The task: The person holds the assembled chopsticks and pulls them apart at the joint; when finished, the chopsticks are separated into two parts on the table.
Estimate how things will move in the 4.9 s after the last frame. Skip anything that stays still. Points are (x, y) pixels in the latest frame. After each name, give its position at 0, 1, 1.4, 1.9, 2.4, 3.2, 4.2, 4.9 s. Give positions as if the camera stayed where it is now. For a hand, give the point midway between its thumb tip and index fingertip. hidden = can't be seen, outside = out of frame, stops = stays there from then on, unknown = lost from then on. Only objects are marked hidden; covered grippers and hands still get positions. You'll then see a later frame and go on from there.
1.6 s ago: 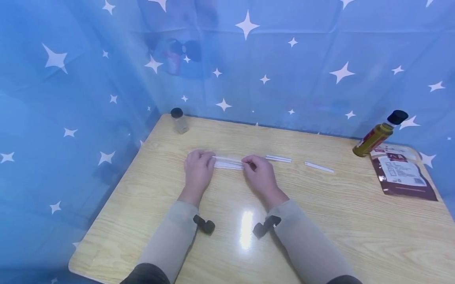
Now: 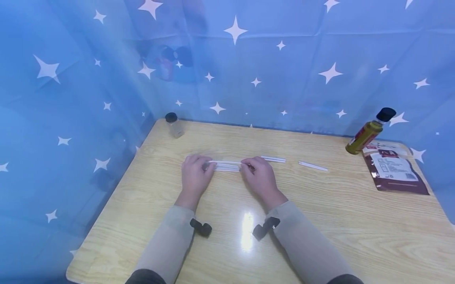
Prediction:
white chopstick half: (217, 162) (227, 162) (237, 161) (245, 162) (254, 163) (270, 162) stops
white chopstick half: (237, 163) (248, 163) (258, 164) (267, 164) (278, 165) (294, 166) (296, 169) (297, 168)
left hand: (219, 162) (230, 162) (239, 162) (247, 163) (257, 164) (271, 162) stops
right hand: (247, 164) (258, 165) (268, 165) (277, 166) (288, 167) (304, 168) (306, 170) (308, 170)

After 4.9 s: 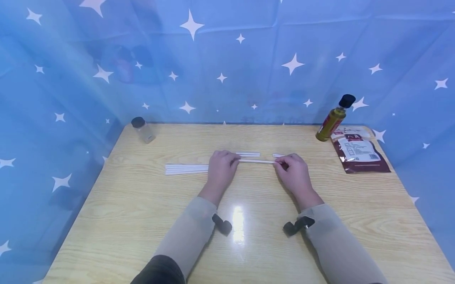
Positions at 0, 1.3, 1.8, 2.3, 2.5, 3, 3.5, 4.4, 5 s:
white chopstick half: (247, 160) (249, 165) (244, 164) (235, 162) stops
white chopstick half: hidden hidden hidden hidden hidden hidden (173, 165) (173, 165) (189, 165)
left hand: (245, 159) (246, 160) (241, 160) (232, 161) (228, 162) (219, 160) (220, 162) (210, 164) (207, 165)
right hand: (281, 163) (282, 160) (275, 162) (264, 164) (258, 165) (239, 162) (226, 159) (217, 165) (217, 166)

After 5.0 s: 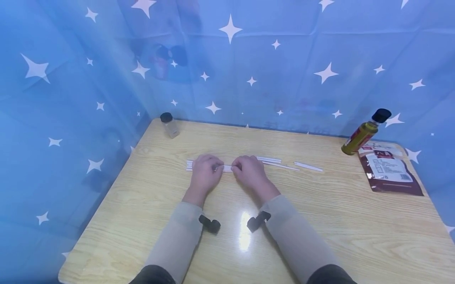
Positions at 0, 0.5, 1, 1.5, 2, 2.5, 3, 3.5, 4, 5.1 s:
white chopstick half: (211, 164) (214, 164) (214, 164) (216, 163) (219, 164) (226, 164) (234, 165) (246, 165) (262, 167) (278, 168)
white chopstick half: (230, 166) (232, 167) (234, 166) (235, 166) (236, 166) (245, 167) (255, 167) (267, 169) (283, 171) (300, 172)
left hand: (229, 165) (229, 165) (228, 164) (227, 164) (230, 164) (234, 165) (241, 166) (250, 166) (264, 167) (279, 169)
right hand: (238, 168) (241, 167) (246, 167) (245, 167) (244, 167) (254, 168) (266, 169) (279, 170) (294, 173) (313, 175)

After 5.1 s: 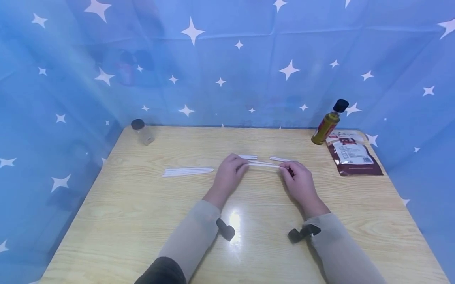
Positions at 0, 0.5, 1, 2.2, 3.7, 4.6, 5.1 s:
right hand: (286, 167) (289, 167) (288, 167) (288, 170) (267, 163) (275, 163) (276, 164)

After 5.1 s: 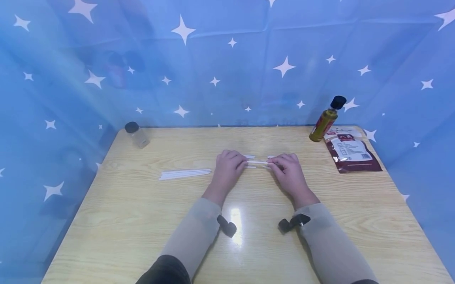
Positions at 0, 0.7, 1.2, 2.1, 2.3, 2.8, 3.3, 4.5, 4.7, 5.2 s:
white chopstick half: (266, 163) (278, 158) stops
white chopstick half: (250, 167) (250, 167) (250, 167) (247, 166) (247, 166) (248, 162) (247, 163) (235, 165) stops
white chopstick half: hidden (273, 168) (273, 168) (272, 168) (273, 167) (276, 162) (274, 161) (282, 163) stops
left hand: (254, 162) (249, 160) (248, 158) (250, 163) (249, 164) (250, 161) (250, 160) (211, 166) (196, 168) (183, 168)
right hand: (274, 163) (282, 161) (284, 161) (282, 165) (281, 166) (286, 163) (279, 164) (241, 168) (235, 168) (216, 169)

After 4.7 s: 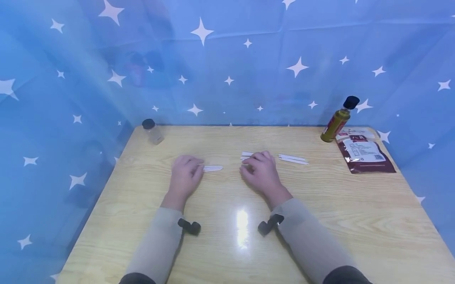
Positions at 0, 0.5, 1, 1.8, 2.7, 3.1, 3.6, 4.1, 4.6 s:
white assembled chopstick: (206, 166) (206, 166) (198, 167) (201, 166) (201, 166) (204, 167) (213, 167) (228, 168) (245, 167)
left hand: (209, 164) (196, 164) (198, 166) (199, 168) (196, 167) (199, 169) (207, 170) (221, 170) (238, 168)
right hand: (247, 165) (228, 166) (220, 164) (221, 169) (225, 169) (226, 169) (234, 168) (248, 169) (266, 169)

